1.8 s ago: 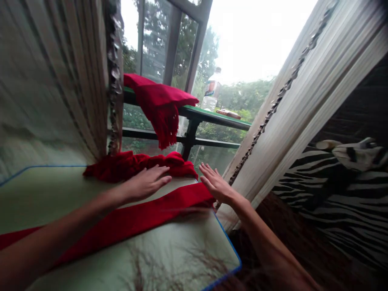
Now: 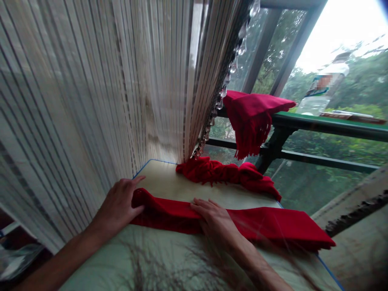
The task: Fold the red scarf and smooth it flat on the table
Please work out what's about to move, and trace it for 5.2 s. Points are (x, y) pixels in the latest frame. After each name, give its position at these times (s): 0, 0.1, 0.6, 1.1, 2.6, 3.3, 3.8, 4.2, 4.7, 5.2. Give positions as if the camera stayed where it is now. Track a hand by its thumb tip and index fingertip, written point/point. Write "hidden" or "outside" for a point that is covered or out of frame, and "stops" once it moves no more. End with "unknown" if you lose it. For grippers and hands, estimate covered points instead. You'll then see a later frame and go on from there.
long folded red scarf: (209, 218) (209, 218) (207, 219) (205, 221) (201, 217) (193, 216) (200, 217) (200, 217) (202, 219) (197, 218)
left hand: (144, 203)/(144, 180) (141, 203)/(146, 182) (122, 199)/(133, 188) (150, 197)/(153, 194) (123, 210)/(135, 211) (183, 227)/(193, 204) (145, 195)/(148, 188) (147, 190)/(144, 195) (143, 197)/(145, 195) (132, 218)/(138, 218)
right hand: (202, 220)/(189, 207) (205, 222)/(190, 206) (208, 228)/(190, 205) (206, 213)/(200, 197) (216, 205)/(213, 196) (196, 227)/(196, 199) (195, 217)/(193, 197) stops

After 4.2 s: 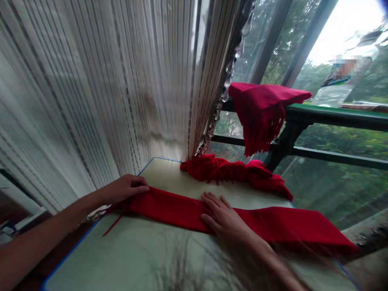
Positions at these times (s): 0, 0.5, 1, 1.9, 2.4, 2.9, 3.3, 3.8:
left hand: (150, 189)/(148, 194) (147, 196)/(149, 193) (136, 218)/(142, 217) (138, 210)/(142, 209) (139, 206)/(144, 206) (136, 208)/(142, 212) (136, 206)/(143, 204) (138, 209)/(153, 198)
right hand: (202, 216)/(199, 197) (203, 216)/(199, 198) (203, 218)/(198, 199) (196, 230)/(189, 218) (195, 222)/(192, 216) (198, 218)/(191, 218) (197, 219)/(191, 211) (197, 222)/(190, 210)

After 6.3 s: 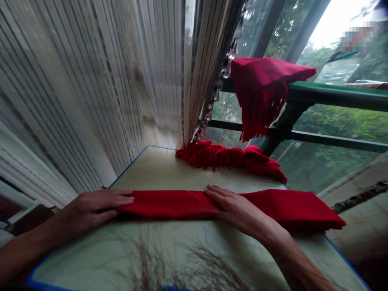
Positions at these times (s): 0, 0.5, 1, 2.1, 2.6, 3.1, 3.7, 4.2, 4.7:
long folded red scarf: (197, 205) (196, 205) (195, 204) (200, 205) (200, 202) (198, 210) (203, 209) (203, 208) (204, 196)
left hand: (116, 207)/(132, 200) (119, 213)/(136, 203) (160, 205)/(167, 184) (160, 195)/(152, 194) (157, 185)/(150, 189) unknown

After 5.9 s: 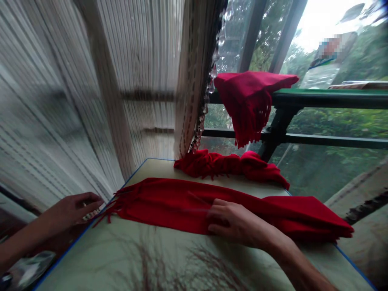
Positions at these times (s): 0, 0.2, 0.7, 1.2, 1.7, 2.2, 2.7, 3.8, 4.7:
long folded red scarf: (200, 208) (201, 206) (200, 209) (205, 210) (207, 210) (210, 212) (208, 212) (203, 211) (197, 209)
right hand: (212, 228)/(211, 226) (211, 224)/(208, 225) (209, 211)/(200, 203) (145, 240)/(137, 224) (146, 222)/(145, 220) (154, 216)/(150, 219) (151, 220)/(148, 221) (139, 240)/(129, 222) unknown

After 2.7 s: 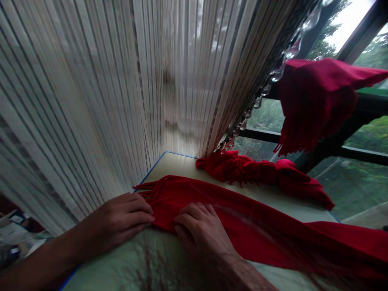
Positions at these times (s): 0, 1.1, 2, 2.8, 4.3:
long folded red scarf: (252, 230) (241, 226) (231, 221) (229, 224) (228, 225)
left hand: (146, 222)/(155, 224) (176, 167)/(175, 169) (195, 223)/(213, 226) (179, 190)/(187, 175) (155, 192)/(164, 190)
right hand: (176, 227)/(173, 227) (166, 251)/(153, 228) unknown

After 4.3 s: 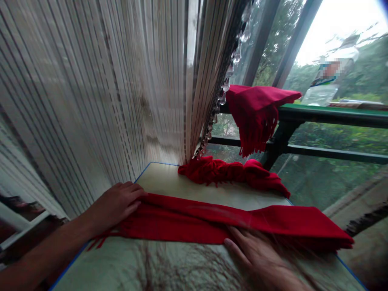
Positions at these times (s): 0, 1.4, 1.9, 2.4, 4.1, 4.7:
right hand: (229, 241)/(222, 227) (253, 223)/(240, 213) (257, 232)/(241, 226) (254, 231)/(236, 227) (194, 216)/(192, 198) (232, 187)/(225, 175)

